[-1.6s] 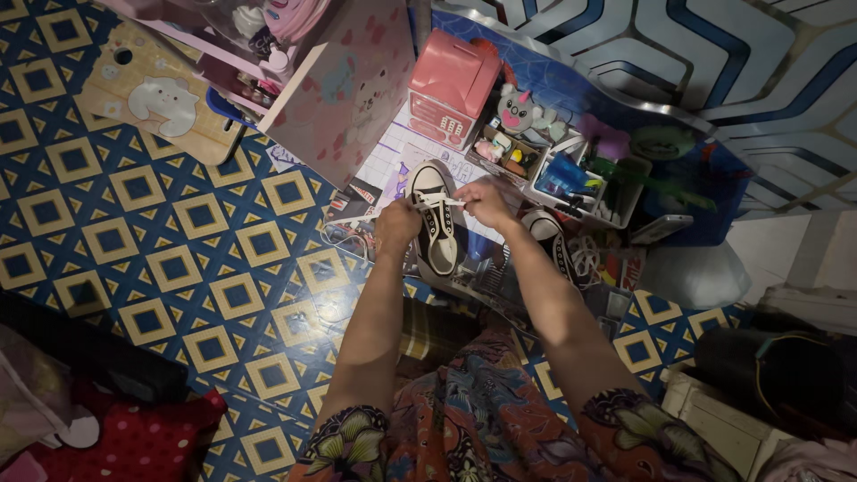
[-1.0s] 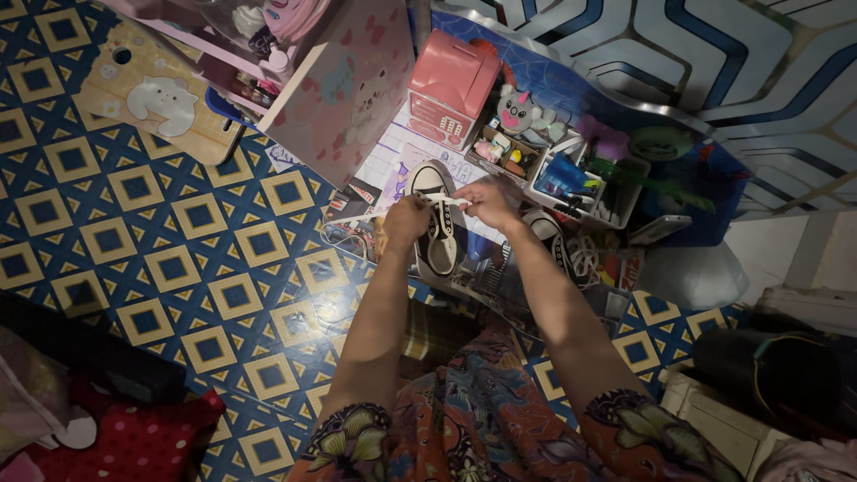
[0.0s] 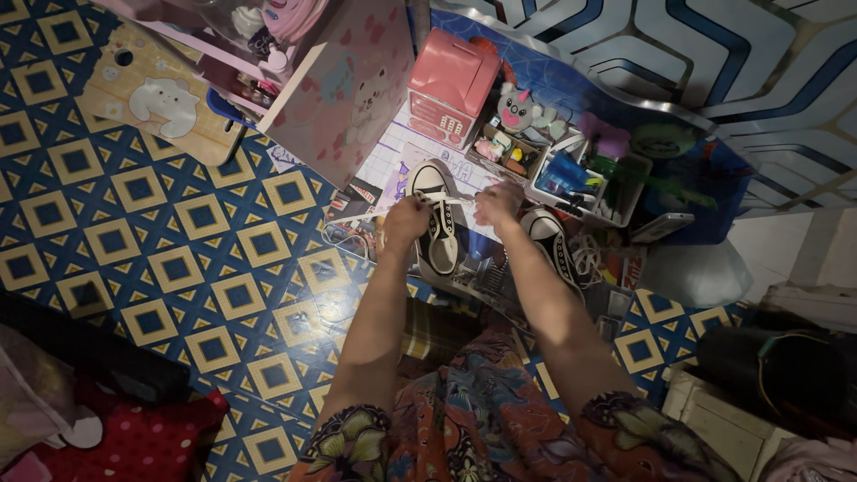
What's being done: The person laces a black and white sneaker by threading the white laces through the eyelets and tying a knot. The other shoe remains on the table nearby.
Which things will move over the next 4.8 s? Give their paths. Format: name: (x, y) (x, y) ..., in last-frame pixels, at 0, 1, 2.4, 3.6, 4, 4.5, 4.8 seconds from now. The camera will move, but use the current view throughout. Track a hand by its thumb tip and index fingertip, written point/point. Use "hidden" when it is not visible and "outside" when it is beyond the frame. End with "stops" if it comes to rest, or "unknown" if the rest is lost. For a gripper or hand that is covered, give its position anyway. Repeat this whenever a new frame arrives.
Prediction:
right hand: (476, 196)/(477, 198) (478, 190)/(475, 183) (469, 196)/(474, 191) (462, 193)/(469, 192) (465, 194)/(469, 192) (458, 198)/(461, 195) (462, 200)/(465, 189)

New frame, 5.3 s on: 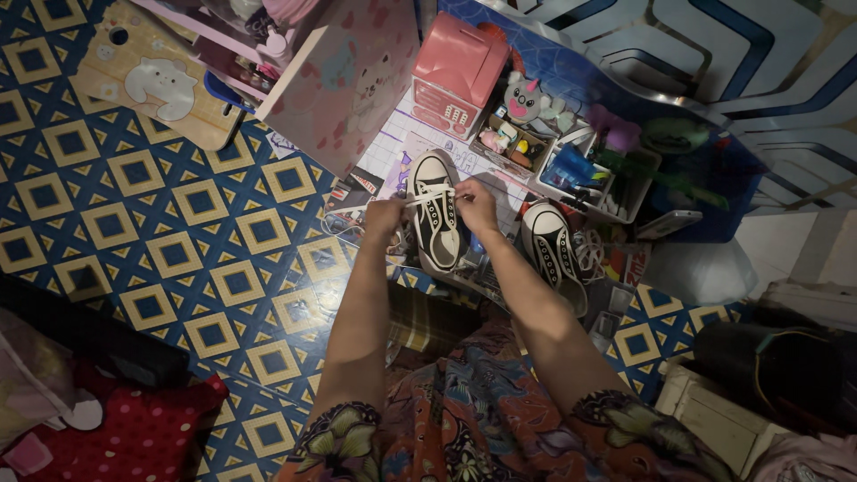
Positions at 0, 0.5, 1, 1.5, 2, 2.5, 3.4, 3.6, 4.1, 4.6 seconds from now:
white shoelace: (430, 197) (427, 198) (424, 198) (424, 201) (425, 201) (412, 212) (422, 195) (422, 205) stops
left hand: (405, 199)/(406, 213) (390, 208)/(393, 219) (397, 220)/(397, 218) (405, 209)/(406, 193) (402, 205)/(403, 203) (403, 202)/(403, 205) (402, 194)/(403, 197) (409, 191)/(408, 196) (408, 187)/(408, 189) (407, 184)/(407, 186)
right hand: (459, 199)/(457, 189) (446, 212)/(454, 194) (454, 201)/(449, 192) (442, 208)/(430, 200) (449, 198)/(443, 195) (412, 216)/(411, 197) (440, 177)/(431, 168) (420, 189)/(417, 188) (419, 184)/(410, 180) (414, 186)/(407, 179)

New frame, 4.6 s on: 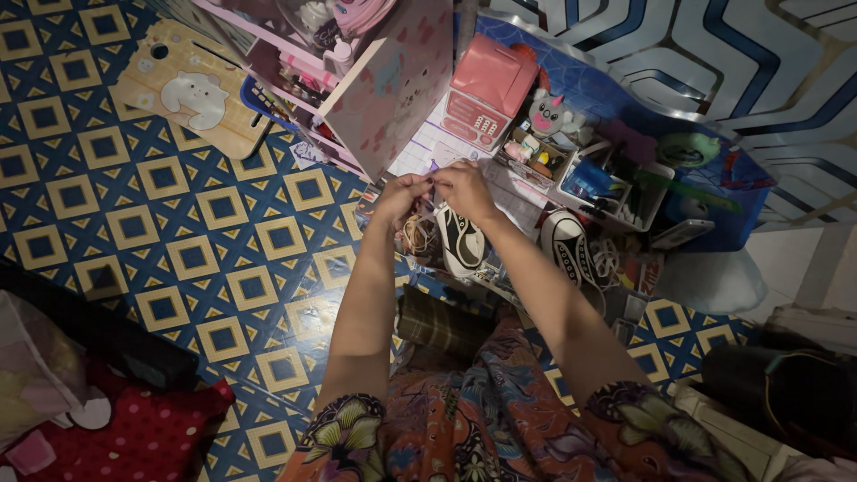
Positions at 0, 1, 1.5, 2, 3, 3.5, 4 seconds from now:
left hand: (429, 183)/(429, 185) (415, 210)/(418, 207) (427, 200)/(419, 201) (440, 199)/(435, 199) (422, 206)/(418, 204) (426, 207)/(420, 210) (439, 196)/(433, 197)
right hand: (437, 184)/(431, 177) (450, 196)/(433, 194) (450, 162)/(444, 149) (462, 197)/(462, 195) (468, 199)/(466, 197) (464, 195)/(463, 193) (461, 191)/(461, 190)

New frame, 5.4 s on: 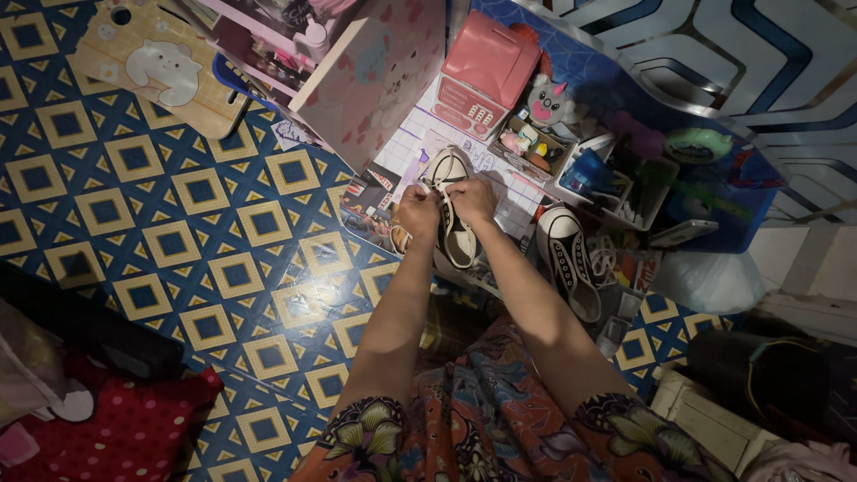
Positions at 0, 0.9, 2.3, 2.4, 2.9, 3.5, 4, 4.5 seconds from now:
left hand: (433, 193)/(426, 197) (419, 185)/(419, 188) (426, 204)/(423, 197) (410, 195)/(401, 189) (414, 202)/(412, 209) (419, 195)/(406, 191) (420, 193)/(408, 191) (420, 192)/(421, 195)
right hand: (454, 194)/(448, 190) (475, 195)/(472, 194) (470, 201)/(472, 189) (472, 198)/(470, 193) (492, 196)/(494, 187) (471, 200)/(469, 199) (502, 208)/(500, 206) (471, 200)/(470, 199)

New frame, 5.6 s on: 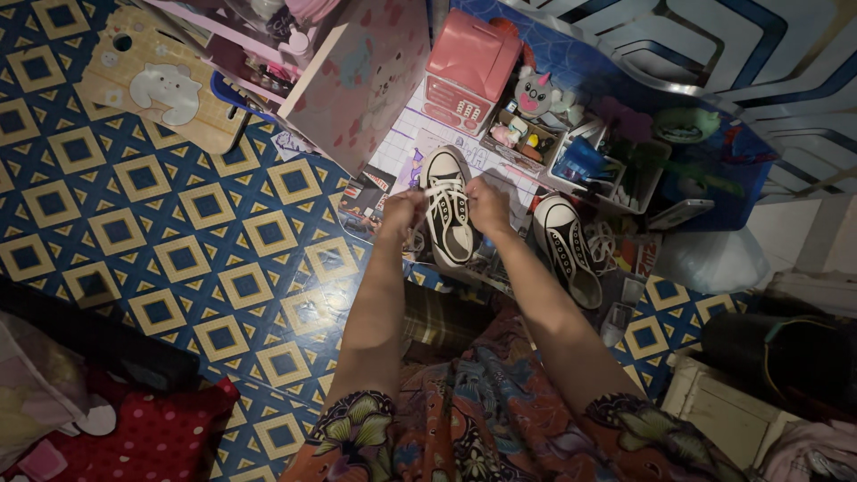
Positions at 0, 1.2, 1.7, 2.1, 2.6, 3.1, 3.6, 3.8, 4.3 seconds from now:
left hand: (420, 195)/(424, 198) (438, 190)/(435, 196) (433, 191)/(434, 193) (435, 190)/(435, 187) (439, 200)/(437, 201) (436, 200)/(433, 198) (424, 206)/(425, 204) (429, 199)/(429, 199) (429, 196)/(432, 198)
right hand: (474, 198)/(469, 191) (468, 200)/(470, 191) (481, 198)/(484, 196) (478, 199)/(475, 196) (468, 196)/(468, 194) (470, 198)/(474, 192) (464, 192)/(457, 182) (438, 200)/(436, 194) (442, 189)/(437, 187)

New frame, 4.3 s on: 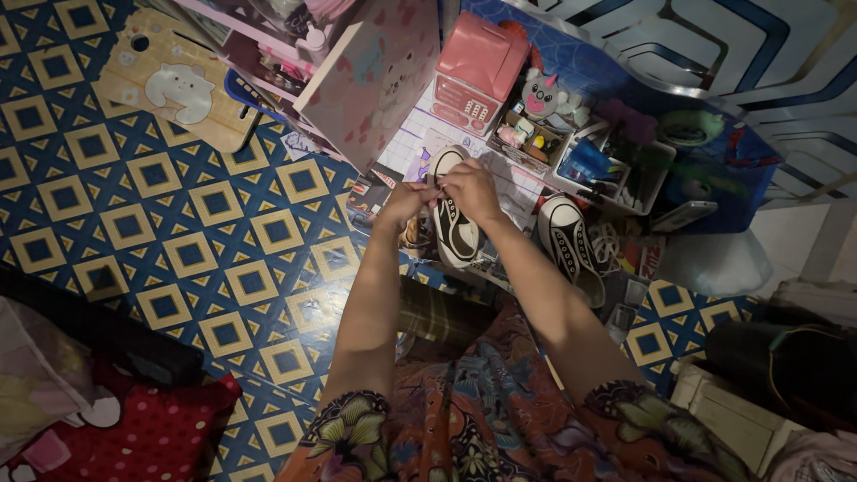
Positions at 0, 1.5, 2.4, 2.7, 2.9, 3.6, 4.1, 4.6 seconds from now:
left hand: (435, 194)/(438, 196) (438, 186)/(442, 192) (424, 182)/(426, 178) (423, 191)/(423, 183) (421, 195)/(420, 194) (435, 198)/(427, 198) stops
right hand: (448, 187)/(443, 184) (449, 181)/(447, 182) (467, 166)/(462, 164) (468, 165)/(463, 163) (468, 161)/(464, 160) (459, 198)/(455, 196) (460, 202)/(454, 197) (452, 200)/(451, 194)

